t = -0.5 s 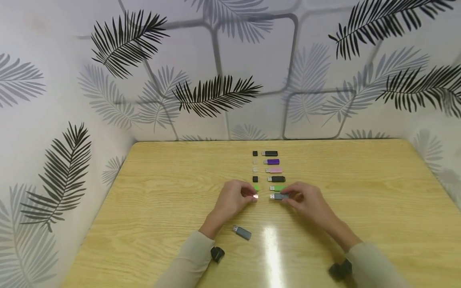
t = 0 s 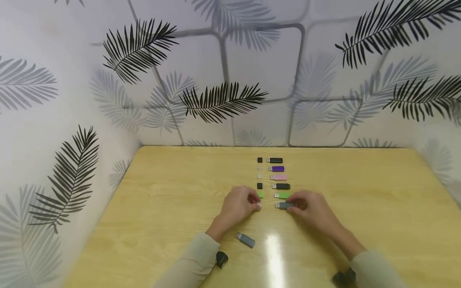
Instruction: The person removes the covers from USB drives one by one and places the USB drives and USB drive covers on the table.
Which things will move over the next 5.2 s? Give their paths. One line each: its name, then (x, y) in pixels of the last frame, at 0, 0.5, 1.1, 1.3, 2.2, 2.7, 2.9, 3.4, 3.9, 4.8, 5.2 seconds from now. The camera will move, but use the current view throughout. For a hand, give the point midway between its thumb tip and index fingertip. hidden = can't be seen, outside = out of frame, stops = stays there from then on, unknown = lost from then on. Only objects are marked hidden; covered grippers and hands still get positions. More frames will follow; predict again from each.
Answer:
gray USB drive: (246, 240) (246, 240) (246, 240) (246, 240) (246, 240) (246, 240) (247, 237) (253, 228) (264, 209) (271, 210) (274, 213)
clear USB cover: (238, 236) (238, 236) (238, 236) (238, 236) (238, 236) (238, 236) (238, 234) (244, 227) (255, 208) (261, 209) (262, 211)
left hand: (259, 199) (261, 199) (261, 199) (258, 198) (246, 225) (242, 230) (242, 229) (247, 220) (257, 205) stops
right hand: (283, 201) (285, 202) (286, 201) (287, 198) (285, 196) (282, 196) (280, 197) (270, 200) (266, 206) (272, 206) (277, 206)

